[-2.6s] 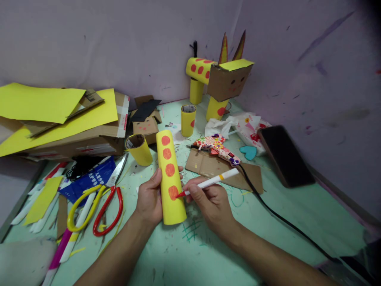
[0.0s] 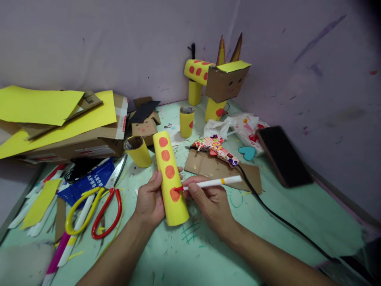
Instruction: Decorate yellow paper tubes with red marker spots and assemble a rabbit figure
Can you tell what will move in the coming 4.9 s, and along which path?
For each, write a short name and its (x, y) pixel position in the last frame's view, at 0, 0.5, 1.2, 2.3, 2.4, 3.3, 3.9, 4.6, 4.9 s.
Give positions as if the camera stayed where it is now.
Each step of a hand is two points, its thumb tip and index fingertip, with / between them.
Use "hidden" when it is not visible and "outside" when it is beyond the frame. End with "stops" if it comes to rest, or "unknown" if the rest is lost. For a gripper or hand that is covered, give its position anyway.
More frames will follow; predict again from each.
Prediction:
right hand: (187, 184)/(182, 187) (187, 184)/(182, 188) (188, 181)/(183, 186) (193, 178)/(187, 187) (192, 179)/(187, 189) (189, 182)/(184, 187) (187, 185)/(181, 193) (189, 183)/(185, 194) (186, 185)/(182, 193)

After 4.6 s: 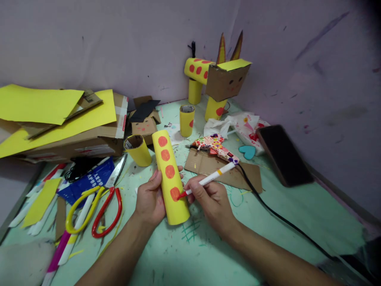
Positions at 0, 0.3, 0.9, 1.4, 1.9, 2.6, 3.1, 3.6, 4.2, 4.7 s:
left hand: (163, 171)/(171, 163) (162, 171)/(171, 164) (163, 171)/(172, 164) (162, 170)/(172, 163) (162, 170)/(175, 165) (168, 172)/(172, 168) (167, 172)/(172, 169) (166, 172)/(171, 169) (166, 172)/(172, 169) (165, 172)/(174, 170)
right hand: (189, 182)/(185, 192) (186, 184)/(182, 191) (188, 184)/(183, 191) (188, 182)/(183, 191) (192, 172)/(185, 184) (188, 184)/(183, 188) (187, 186)/(181, 194) (188, 184)/(185, 193) (187, 186)/(182, 192) (187, 187)/(182, 197)

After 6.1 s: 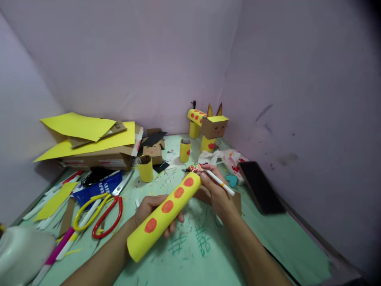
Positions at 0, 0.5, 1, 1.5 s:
long yellow paper tube with red spots: (166, 214) (167, 194) (150, 189) (147, 191)
white marker with red tip: (218, 181) (225, 184) (209, 201) (205, 203)
left hand: (171, 196)/(184, 209) (156, 186)/(167, 187) (162, 194)/(157, 180) (159, 194)/(154, 186)
right hand: (202, 173)/(203, 168) (201, 179)/(208, 171) (183, 193)/(194, 185) (181, 193)/(193, 184)

